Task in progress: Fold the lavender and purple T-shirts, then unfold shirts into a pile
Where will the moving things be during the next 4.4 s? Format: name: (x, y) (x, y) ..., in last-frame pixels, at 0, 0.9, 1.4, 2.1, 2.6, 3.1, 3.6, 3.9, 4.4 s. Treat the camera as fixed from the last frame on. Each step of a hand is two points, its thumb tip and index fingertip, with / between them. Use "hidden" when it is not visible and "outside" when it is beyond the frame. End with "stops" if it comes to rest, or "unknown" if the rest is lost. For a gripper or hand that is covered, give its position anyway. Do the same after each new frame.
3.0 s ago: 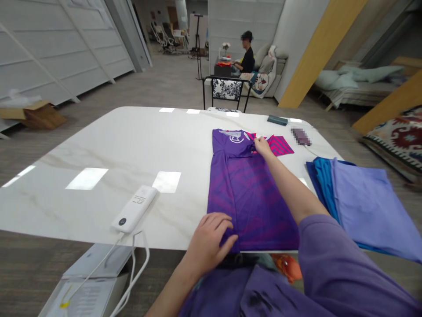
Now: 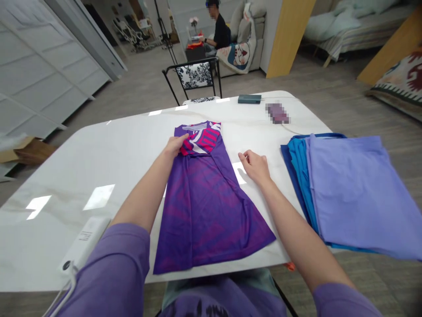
purple T-shirt with pink striped sleeve: (206, 201) (195, 198) (194, 198) (201, 193) (196, 208) (198, 213) (177, 267) (202, 190) (208, 188)
left hand: (194, 134)/(189, 139) (181, 133)/(179, 132) (204, 125)/(200, 125) (219, 119)/(213, 120) (208, 179)/(207, 172) (160, 294)/(176, 275) outside (156, 161)/(164, 170) (190, 170)/(190, 160)
right hand: (239, 153)/(243, 160) (234, 255)/(227, 249) (204, 275)/(205, 255) (224, 261)/(218, 242) (223, 285)/(216, 238) (256, 276)/(228, 264) outside/(253, 304) (219, 149)/(223, 151) (216, 163)/(223, 150)

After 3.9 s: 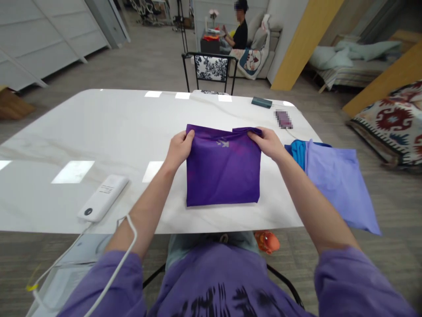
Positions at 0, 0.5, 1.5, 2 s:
purple T-shirt with pink striped sleeve: (223, 166) (220, 169) (264, 139) (379, 190)
left hand: (194, 132)/(195, 142) (210, 150)/(209, 141) (248, 123)/(226, 102) (363, 129)/(340, 128)
right hand: (248, 133)/(246, 136) (233, 148)/(238, 139) (359, 139)/(346, 123) outside

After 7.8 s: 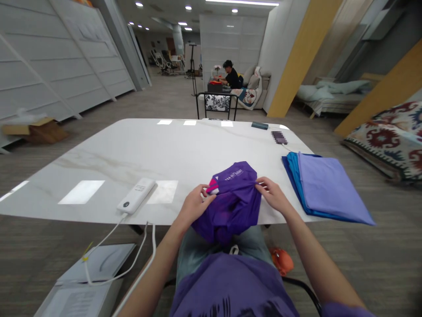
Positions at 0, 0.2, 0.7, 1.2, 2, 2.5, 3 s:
purple T-shirt with pink striped sleeve: (229, 203) (250, 205) (252, 213) (254, 207) (249, 208) (230, 182) (225, 183)
left hand: (214, 195)/(211, 189) (226, 192)/(222, 181) (246, 172)/(245, 175) (260, 205)/(248, 173) (203, 192)/(197, 187) (191, 106)/(187, 113) (211, 179)/(210, 170)
right hand: (257, 187)/(255, 186) (278, 192)/(274, 189) (253, 202)/(251, 197) (286, 150)/(278, 157) (343, 107)/(341, 120) (270, 97)/(274, 106) (274, 175)/(273, 168)

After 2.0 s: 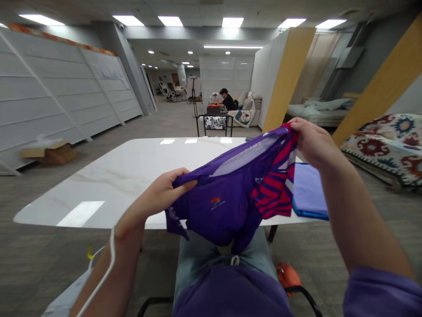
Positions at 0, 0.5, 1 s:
purple T-shirt with pink striped sleeve: (231, 194) (223, 183) (221, 188)
left hand: (197, 183)/(194, 184) (190, 126)/(187, 131) (208, 185)/(207, 178)
right hand: (288, 122)/(290, 130) (249, 117)/(254, 123) (263, 179)/(262, 174)

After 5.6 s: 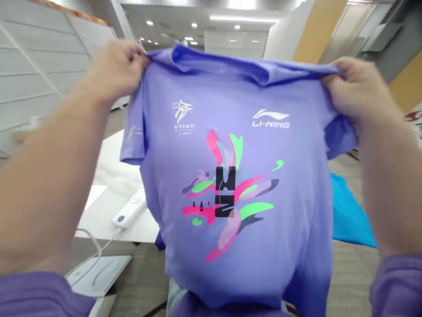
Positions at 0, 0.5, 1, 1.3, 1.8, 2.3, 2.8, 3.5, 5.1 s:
lavender T-shirt with colorful print: hidden (218, 194) (203, 221) stops
blue T-shirt with PEAK logo: (349, 211) (349, 211) (330, 201) (307, 224) (326, 259) (297, 260) hidden hidden hidden

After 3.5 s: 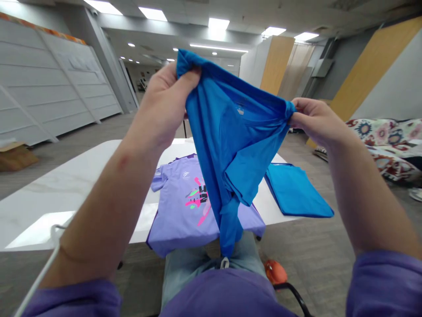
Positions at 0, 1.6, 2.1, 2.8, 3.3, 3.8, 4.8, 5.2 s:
blue T-shirt with PEAK logo: (234, 141) hidden (240, 167) (203, 186) (203, 196) stops
blue T-shirt: (298, 190) (298, 190) (298, 190) (298, 190) (298, 190) (285, 167) (281, 196) (285, 169)
left hand: (201, 66)/(199, 79) (264, 203)/(252, 173) (124, 121)/(128, 140) (170, 128)/(165, 138) (207, 186)/(207, 178) (215, 184)/(212, 178) (292, 248)/(301, 248) (261, 190)/(258, 186)
right hand: (281, 119)/(282, 117) (293, 72)/(295, 58) unknown

